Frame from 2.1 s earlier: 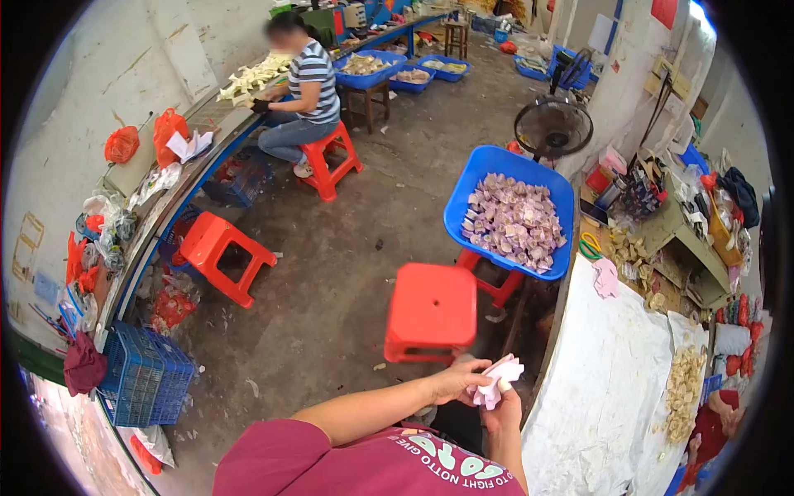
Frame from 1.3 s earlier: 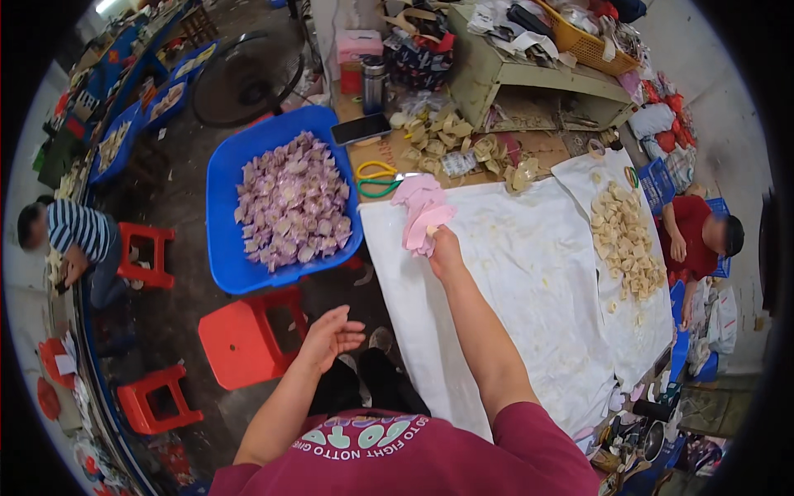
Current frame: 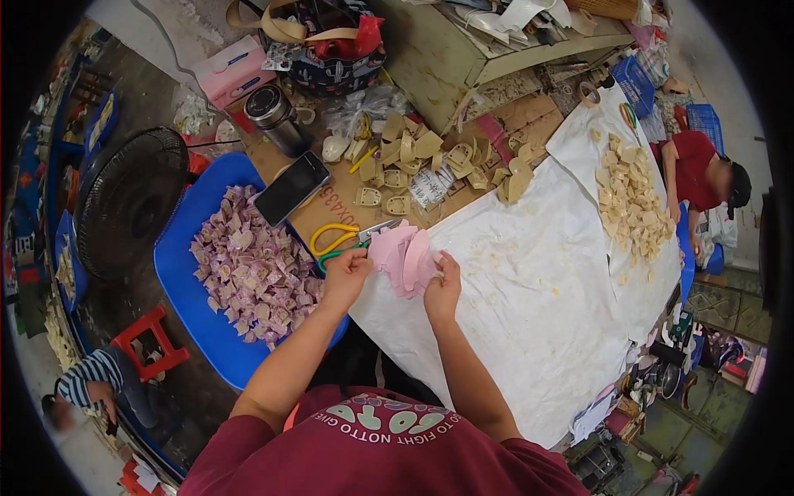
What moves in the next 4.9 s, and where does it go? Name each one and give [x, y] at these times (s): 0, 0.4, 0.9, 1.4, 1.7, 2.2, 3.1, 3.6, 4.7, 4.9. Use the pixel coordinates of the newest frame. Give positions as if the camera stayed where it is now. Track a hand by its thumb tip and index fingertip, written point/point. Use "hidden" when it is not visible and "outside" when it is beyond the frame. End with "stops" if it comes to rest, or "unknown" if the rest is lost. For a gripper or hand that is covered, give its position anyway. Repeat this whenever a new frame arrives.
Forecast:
stack of light pink fabric cutouts: [404, 258] [407, 259] [406, 260] [408, 260] [408, 259] [384, 251] [388, 246] stops
scissors with yellow and green handles: [347, 241] [355, 238] [315, 233] [319, 214] stops
bunch of olive-beige buckle pieces: [407, 151] [407, 151] [407, 151] [407, 151] [407, 151] [407, 151] [396, 166] [436, 174] [479, 280] [479, 297]
red glitter fabric cutouts: hidden hidden hidden hidden hidden hidden hidden [447, 148] [459, 201] [452, 206]
left hand: [369, 263]/[365, 250] [344, 258]/[344, 237] [310, 252]/[303, 235] [380, 247]/[369, 239] [386, 242]/[372, 235] [371, 242]/[356, 226] [402, 210]/[371, 159] [407, 176]/[410, 146] [450, 234]/[465, 213] [448, 226]/[465, 200]
right hand: [439, 278]/[436, 256] [440, 279]/[443, 261] [444, 277]/[445, 262] [441, 275]/[441, 266] [430, 274]/[432, 263] [399, 272]/[398, 261] [381, 143]/[392, 109] [447, 188]/[467, 161] [501, 248]/[510, 223] [487, 238]/[488, 207]

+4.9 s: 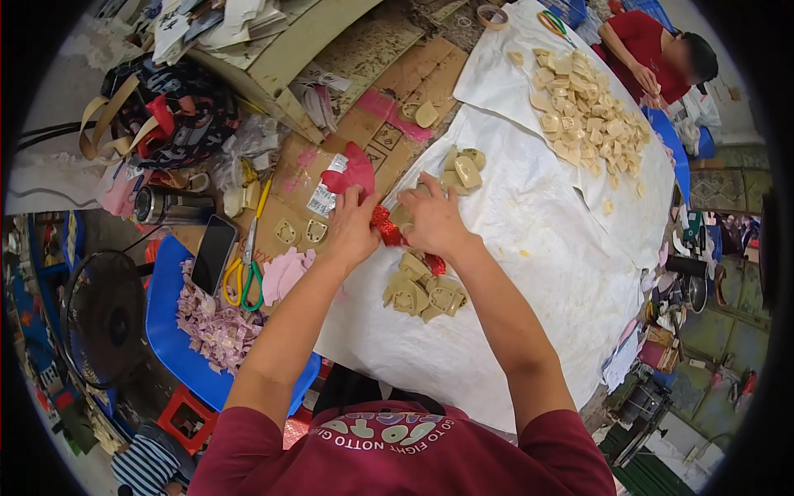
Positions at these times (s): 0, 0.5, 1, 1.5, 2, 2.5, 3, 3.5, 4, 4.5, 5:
bunch of olive-beige buckle pieces: [423, 283] [423, 283] [423, 283] [423, 283] [423, 283] [420, 300] [417, 312] stops
red glitter fabric cutouts: [372, 205] [375, 211] [388, 221] [395, 220] [399, 222] [360, 194] [348, 193] [348, 193] [342, 192] stops
left hand: [371, 229]/[378, 196] [361, 221]/[367, 198] [434, 256]/[443, 211] [447, 245]/[446, 211] [429, 241]/[427, 221] [353, 188]/[343, 166] [309, 194]/[286, 170] [310, 237]/[292, 216] [289, 227]/[280, 204] [289, 240]/[279, 214] [260, 223]/[253, 196]
right hand: [416, 228]/[405, 193] [443, 238]/[437, 200] [466, 256]/[495, 224] [501, 247]/[512, 228] [469, 290]/[484, 256] [426, 316]/[437, 280] [444, 307]/[455, 292] [371, 242]/[366, 218] stops

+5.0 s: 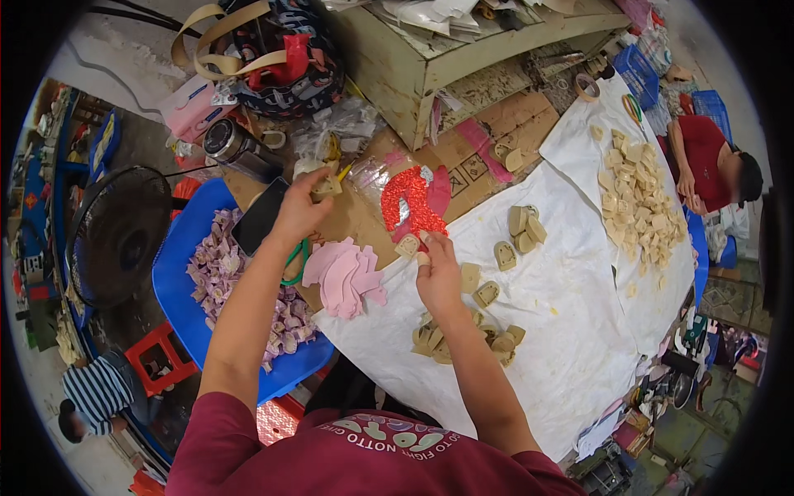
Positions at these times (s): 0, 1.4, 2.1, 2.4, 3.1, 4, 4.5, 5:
left hand: [329, 203]/[331, 174] [408, 242]/[428, 230] [384, 221]/[378, 199] [402, 211]/[393, 178] [426, 234]/[398, 183] [386, 224]/[381, 219] [412, 223]/[406, 218] [405, 233]/[402, 227]
right hand: [427, 257]/[427, 235] [439, 267]/[446, 242] [420, 211]/[442, 186] [417, 209]/[432, 189] [502, 293]/[513, 267] [417, 230]/[425, 218] [435, 218]/[433, 214] [469, 192]/[468, 184]

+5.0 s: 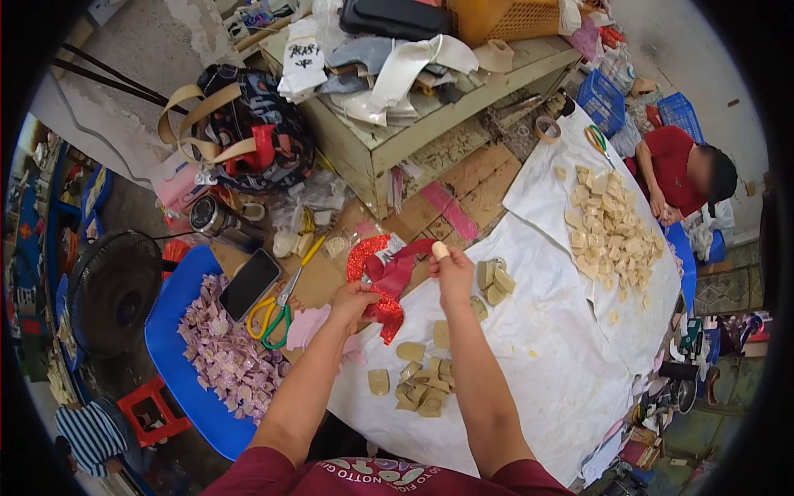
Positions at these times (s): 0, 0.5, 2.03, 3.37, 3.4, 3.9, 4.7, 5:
red glitter fabric cutouts: [385, 275] [381, 277] [395, 270] [399, 281] [400, 281] [335, 271] [297, 224] [307, 223]
bundle of gray curved strips: hidden hidden hidden hidden hidden hidden [395, 179] [409, 204]
stack of pale pink and white curved pieces: [396, 187] [396, 187] [396, 187] [396, 187] [396, 187] [396, 187] [412, 188] [433, 202]
left hand: [379, 297]/[377, 291] [374, 296]/[374, 286] [376, 304]/[376, 293] [376, 283]/[373, 294] [374, 281]/[372, 292] [331, 271]/[329, 258] [270, 227]/[249, 212] [392, 258]/[389, 250]
right hand: [437, 252]/[435, 245] [424, 316]/[419, 294] [402, 289]/[406, 280] [416, 286]/[413, 283] [416, 287]/[413, 283] [391, 296]/[385, 291] [409, 185]/[401, 187] [420, 231]/[428, 213]

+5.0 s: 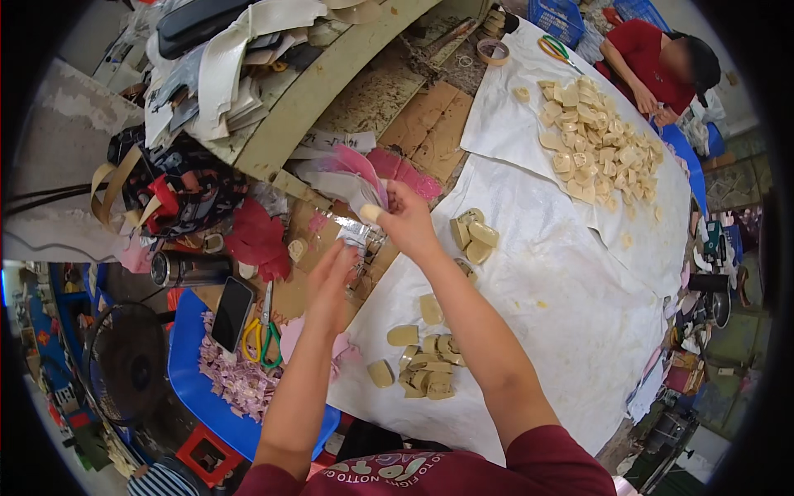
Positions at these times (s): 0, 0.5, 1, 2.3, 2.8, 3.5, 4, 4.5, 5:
bundle of gray curved strips: [344, 186] [369, 273] [495, 377] [531, 416] stops
stack of pale pink and white curved pieces: [360, 177] [396, 267] [531, 410] [603, 495] outside outside outside outside [666, 491]
left hand: [345, 249]/[345, 239] [370, 277]/[396, 252] [492, 404]/[499, 381] [591, 479]/[591, 476] outside outside [639, 483]/[638, 478] [635, 495]/[639, 492] [658, 433]/[668, 425]
right hand: [367, 209]/[372, 186] [422, 285]/[428, 256] [518, 392]/[515, 368] [593, 481]/[600, 469] outside outside outside outside/[638, 479] [661, 485]/[663, 472]

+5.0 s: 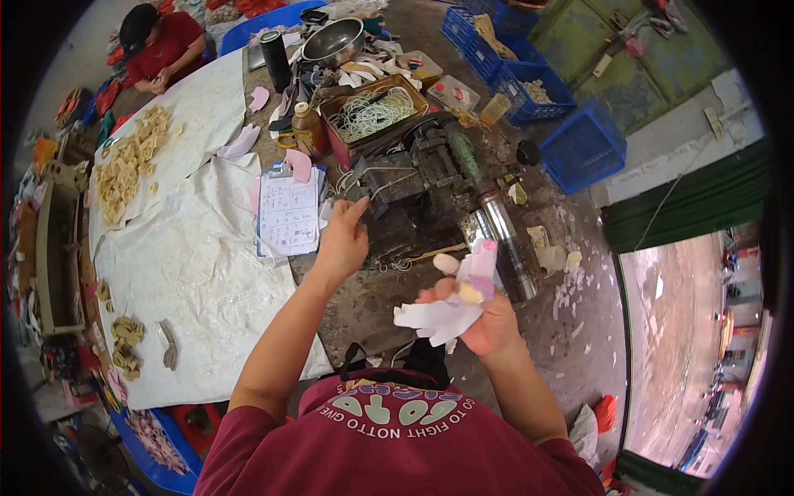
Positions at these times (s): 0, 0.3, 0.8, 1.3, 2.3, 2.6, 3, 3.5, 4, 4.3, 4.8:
stack of pale pink and white curved pieces: [454, 298] [497, 260] [500, 236] [533, 237] [547, 235] [540, 231] [555, 218] [513, 219] [509, 242] [569, 219] [537, 232]
curved pink and white strip: hidden hidden hidden [512, 251] [524, 247] [491, 262] [330, 301] [341, 319] stops
curved pink strip: hidden hidden hidden hidden hidden hidden hidden hidden [487, 238] [509, 239] [519, 246]
left hand: [357, 228]/[366, 202] [362, 217]/[358, 195] [503, 258]/[501, 244] [501, 260]/[494, 230] [481, 273]/[478, 253] [481, 273]/[473, 264] [325, 301]/[322, 305] [412, 304]/[403, 294] [484, 245]/[486, 246] [499, 239]/[498, 237] [484, 268]/[476, 259]
right hand: [471, 286]/[441, 262] [495, 260]/[467, 226] [491, 271]/[472, 217] [523, 248]/[508, 233] [552, 244]/[533, 241] [540, 239]/[521, 236] [551, 216]/[534, 215] [506, 245]/[483, 215] [509, 251]/[478, 231] [566, 212]/[537, 203] [533, 239]/[520, 241]

